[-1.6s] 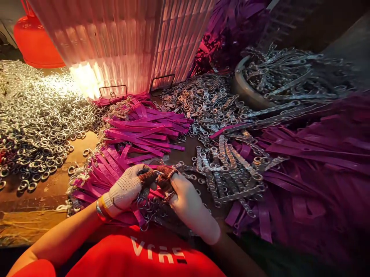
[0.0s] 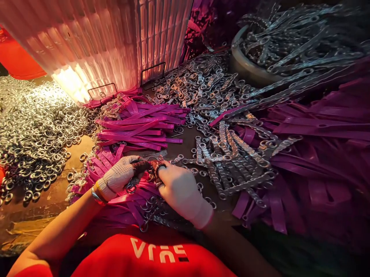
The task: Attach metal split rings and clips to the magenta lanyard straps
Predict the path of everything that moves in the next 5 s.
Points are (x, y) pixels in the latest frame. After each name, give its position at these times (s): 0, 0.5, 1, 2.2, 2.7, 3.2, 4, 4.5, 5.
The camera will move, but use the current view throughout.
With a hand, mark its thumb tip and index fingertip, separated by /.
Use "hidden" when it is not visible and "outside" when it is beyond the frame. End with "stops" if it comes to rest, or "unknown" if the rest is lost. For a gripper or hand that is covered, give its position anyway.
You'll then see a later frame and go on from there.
handful of metal rings: hidden hidden hidden (127, 203) (132, 209) (126, 201) hidden hidden hidden
magenta strap: hidden hidden hidden hidden hidden hidden (153, 162) (143, 163) (128, 158)
left hand: (150, 162)/(143, 172) (147, 176)/(145, 182) (149, 181)/(149, 186) (147, 184)/(159, 173) (151, 190)/(154, 186) (145, 178)/(144, 190) (151, 145)/(153, 147) (153, 142)/(150, 148) (146, 185)/(144, 186)
right hand: (167, 180)/(159, 179) (164, 179)/(157, 179) (156, 186)/(156, 186) (193, 143)/(191, 141) (149, 181)/(139, 171) (154, 179)/(138, 166) (176, 176)/(168, 172) (177, 176)/(162, 164) (160, 188)/(156, 189)

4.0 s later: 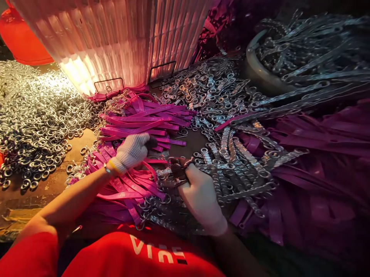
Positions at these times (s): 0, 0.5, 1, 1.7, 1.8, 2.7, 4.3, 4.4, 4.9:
magenta strap: (155, 161) (146, 160) (130, 154) (129, 154) (129, 155) hidden hidden hidden hidden
magenta strap: hidden hidden hidden hidden hidden hidden (166, 161) (161, 165) (128, 155)
left hand: (154, 144)/(156, 146) (158, 140)/(153, 146) (146, 183)/(144, 184) (141, 181)/(141, 186) (140, 183)/(140, 188) (154, 186)/(162, 165) (165, 155)/(164, 157) (162, 158)/(162, 160) (151, 178)/(149, 182)
right hand: (178, 176)/(169, 172) (178, 177)/(165, 163) (161, 187)/(156, 188) (161, 187)/(156, 183) (159, 185)/(155, 182) (210, 165)/(200, 163) (188, 184)/(177, 172) (187, 186)/(173, 169) (163, 191)/(158, 190)

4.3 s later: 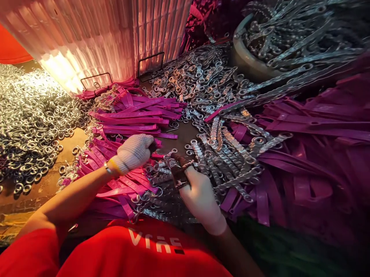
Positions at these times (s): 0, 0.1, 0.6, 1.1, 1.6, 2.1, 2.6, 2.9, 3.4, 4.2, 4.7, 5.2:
handful of metal rings: hidden hidden hidden hidden (116, 181) (128, 170) (130, 172) (128, 188) (123, 191) (114, 195) (127, 206) (132, 205)
magenta strap: (156, 155) (151, 160) (118, 152) (119, 155) hidden hidden hidden hidden hidden hidden hidden hidden
silver looped strip: hidden hidden hidden hidden (184, 153) (195, 146) (141, 180) (141, 182) (136, 176) (139, 176) (143, 187) (164, 170)
left hand: (155, 150)/(154, 152) (151, 153)/(152, 155) (140, 174)/(140, 178) (135, 180)/(135, 186) (127, 157)/(134, 160) (126, 152)/(130, 152) (133, 155)/(132, 161) (134, 165)/(137, 167) (130, 171)/(134, 170) (133, 173)/(128, 187) (151, 188)/(144, 198) (158, 180)/(148, 191)
right hand: (178, 176)/(167, 166) (176, 178)/(163, 163) (155, 185)/(150, 185) (151, 184)/(147, 181) (190, 152)/(189, 149) (193, 148)/(187, 143) (141, 178)/(132, 170) (145, 171)/(139, 157) (143, 174)/(142, 165) (147, 172)/(139, 165) (160, 196)/(147, 191) (158, 197)/(157, 193)

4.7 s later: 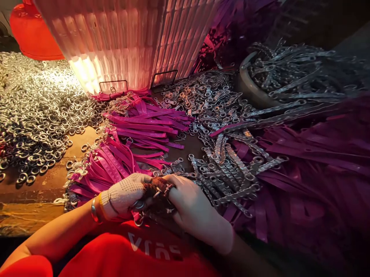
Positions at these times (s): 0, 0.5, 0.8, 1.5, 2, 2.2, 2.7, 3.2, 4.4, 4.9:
handful of metal rings: (140, 205) (148, 204) (161, 201) (147, 184) (140, 175) (137, 172) hidden hidden hidden (130, 168)
magenta strap: hidden hidden hidden (171, 157) (164, 158) (153, 157) (145, 157) (140, 157) (133, 166) hidden
silver looped strip: (155, 189) (177, 175) (180, 172) (184, 166) (174, 167) (161, 166) hidden hidden hidden hidden
left hand: (166, 190)/(156, 199) (174, 183)/(162, 192) (190, 183)/(177, 189) (167, 155)/(166, 159) (157, 157)/(157, 158) (156, 160)/(149, 167) (141, 173)/(146, 176) (146, 171)/(151, 173) (115, 158)/(116, 164) (142, 144)/(149, 156)
right hand: (170, 200)/(159, 193) (168, 201)/(166, 196) (181, 202)/(179, 201) (192, 180)/(183, 179) (184, 179)/(172, 169) (168, 179)/(159, 176) (158, 177)/(155, 180) (162, 179)/(155, 176) (166, 180)/(168, 177) (205, 158)/(203, 159)

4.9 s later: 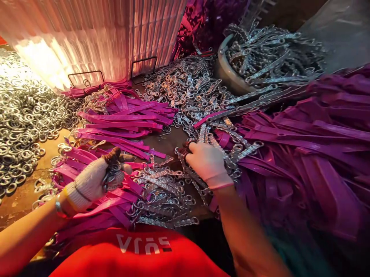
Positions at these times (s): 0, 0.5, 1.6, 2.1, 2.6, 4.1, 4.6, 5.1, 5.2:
handful of metal rings: (112, 177) (120, 190) hidden hidden hidden hidden (115, 192) hidden hidden
magenta strap: hidden hidden (131, 165) (128, 165) (130, 170) (104, 153) hidden hidden hidden
silver looped strip: (188, 171) (185, 157) (164, 174) (151, 172) (141, 168) (155, 175) (155, 172) hidden hidden
left hand: (123, 149)/(133, 159) (137, 172)/(140, 172) (120, 160)/(124, 161) (118, 163)/(126, 161) (138, 162)/(130, 171) (127, 175)/(127, 180) (124, 172)/(138, 170) unknown
right hand: (189, 152)/(188, 152) (190, 152)/(185, 147) (171, 177)/(167, 181) (159, 178)/(149, 172) (152, 176)/(146, 177) (173, 179)/(168, 173) (192, 165)/(186, 158) (149, 197)/(140, 194) (149, 202)/(144, 200)

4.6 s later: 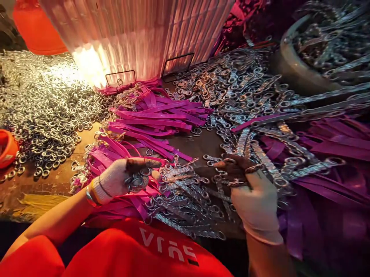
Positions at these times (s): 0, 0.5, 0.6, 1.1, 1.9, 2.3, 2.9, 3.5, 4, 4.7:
handful of metal rings: (138, 180) hidden hidden hidden hidden hidden hidden (142, 172) (140, 174) hidden
magenta strap: hidden hidden hidden (172, 151) (128, 146) (128, 148) (139, 153) hidden hidden hidden
right hand: (225, 171)/(218, 162) (170, 193)/(160, 188) (169, 199)/(165, 195) (187, 182)/(183, 188) (169, 183)/(162, 182) (168, 191)/(159, 187) (164, 190)/(163, 192) (226, 185)/(219, 178) (156, 178)/(154, 181) (172, 191)/(158, 182)

